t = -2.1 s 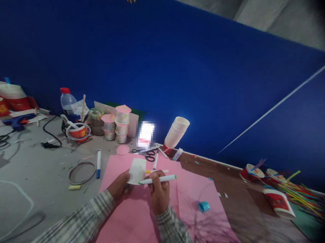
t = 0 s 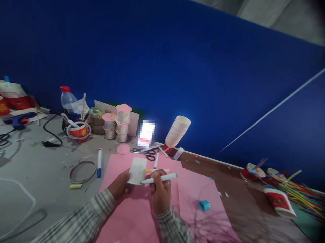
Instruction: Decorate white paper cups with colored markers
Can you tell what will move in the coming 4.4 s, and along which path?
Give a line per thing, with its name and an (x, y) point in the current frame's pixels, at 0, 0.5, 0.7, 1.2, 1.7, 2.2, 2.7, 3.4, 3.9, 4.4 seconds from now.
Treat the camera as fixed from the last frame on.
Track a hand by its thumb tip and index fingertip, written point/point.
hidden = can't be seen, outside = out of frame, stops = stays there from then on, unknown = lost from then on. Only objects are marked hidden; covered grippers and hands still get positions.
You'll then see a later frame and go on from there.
white marker with green end: (159, 178) (161, 178) (160, 178) (162, 178) (163, 177) (169, 174) (162, 181) (158, 184) (156, 184) (158, 182)
left hand: (129, 171)/(136, 179) (128, 171)/(140, 175) (128, 172)/(139, 176) (130, 170)/(142, 174) (127, 171)/(143, 175) (128, 171)/(141, 172) (130, 166)/(137, 170) (128, 171)/(139, 172) stops
right hand: (155, 172)/(153, 179) (157, 172)/(156, 180) (156, 172)/(154, 179) (158, 171)/(156, 180) (160, 170)/(159, 179) (168, 169)/(162, 167) (157, 176)/(154, 167) (156, 180)/(148, 174) (152, 178)/(145, 179) (155, 176)/(147, 178)

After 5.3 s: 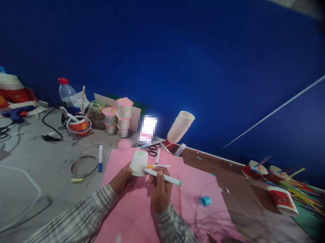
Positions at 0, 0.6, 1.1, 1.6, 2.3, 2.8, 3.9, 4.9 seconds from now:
white marker with green end: (163, 177) (163, 177) (161, 178) (161, 179) (159, 180) (158, 181) (159, 179) (161, 177)
right hand: (160, 171)/(152, 171) (158, 172)/(152, 170) (157, 172)/(151, 170) (157, 173)/(150, 174) (154, 175)/(148, 173) (152, 176)/(147, 175) (154, 174)/(149, 171) (158, 172)/(152, 169)

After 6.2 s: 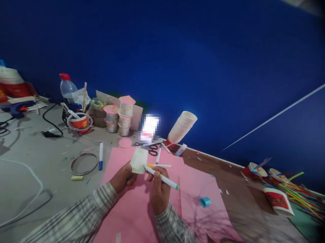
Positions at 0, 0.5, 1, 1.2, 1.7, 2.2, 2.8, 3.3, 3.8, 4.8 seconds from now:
right hand: (158, 172)/(152, 169) (159, 171)/(153, 169) (156, 171)/(151, 168) (156, 171)/(151, 169) (158, 172)/(153, 169) (155, 173)/(151, 170) (155, 173)/(150, 170) (159, 172)/(156, 163) (156, 173)/(155, 164) (153, 175)/(149, 171)

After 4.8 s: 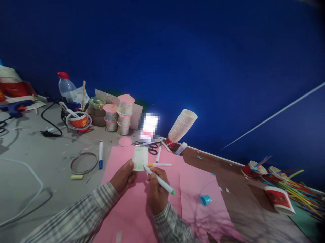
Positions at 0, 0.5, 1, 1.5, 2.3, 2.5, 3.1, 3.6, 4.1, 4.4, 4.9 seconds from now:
left hand: (133, 161)/(138, 166) (133, 161)/(138, 165) (133, 161)/(136, 166) (132, 160)/(137, 166) (127, 157)/(137, 168) (127, 158)/(137, 170) (127, 158)/(135, 171) stops
right hand: (153, 174)/(149, 169) (152, 176)/(148, 172) (153, 174)/(149, 169) (162, 172)/(158, 163) (156, 176)/(149, 170) (153, 175)/(149, 170) (154, 175)/(149, 173) (150, 177)/(145, 176) (151, 175)/(145, 175) (154, 175)/(147, 176) (158, 174)/(150, 174)

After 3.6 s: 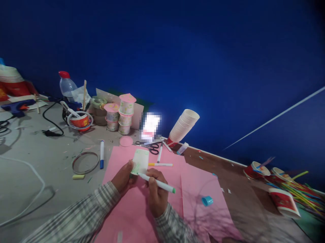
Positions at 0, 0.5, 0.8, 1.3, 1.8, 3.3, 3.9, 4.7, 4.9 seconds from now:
white marker with green end: (157, 182) (158, 181) (160, 181) (162, 180) (160, 180) (163, 179) stops
right hand: (151, 177)/(146, 176) (152, 176)/(147, 175) (156, 175)/(148, 176) (159, 174)/(151, 174) (157, 174)/(150, 174) (160, 173)/(152, 175) stops

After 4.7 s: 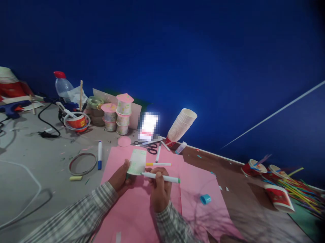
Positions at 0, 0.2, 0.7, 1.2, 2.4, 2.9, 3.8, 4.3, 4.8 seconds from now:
left hand: (126, 159)/(137, 171) (126, 158)/(138, 170) (124, 157)/(139, 166) (125, 162)/(136, 168) (127, 162)/(138, 166) (127, 162)/(138, 166) (127, 161)/(141, 165) stops
right hand: (158, 172)/(151, 174) (161, 172)/(152, 174) (157, 175)/(154, 165) (156, 180)/(150, 168) (156, 175)/(148, 172) (156, 174)/(149, 173) (163, 173)/(156, 166) (157, 177)/(151, 167) (157, 175)/(151, 170)

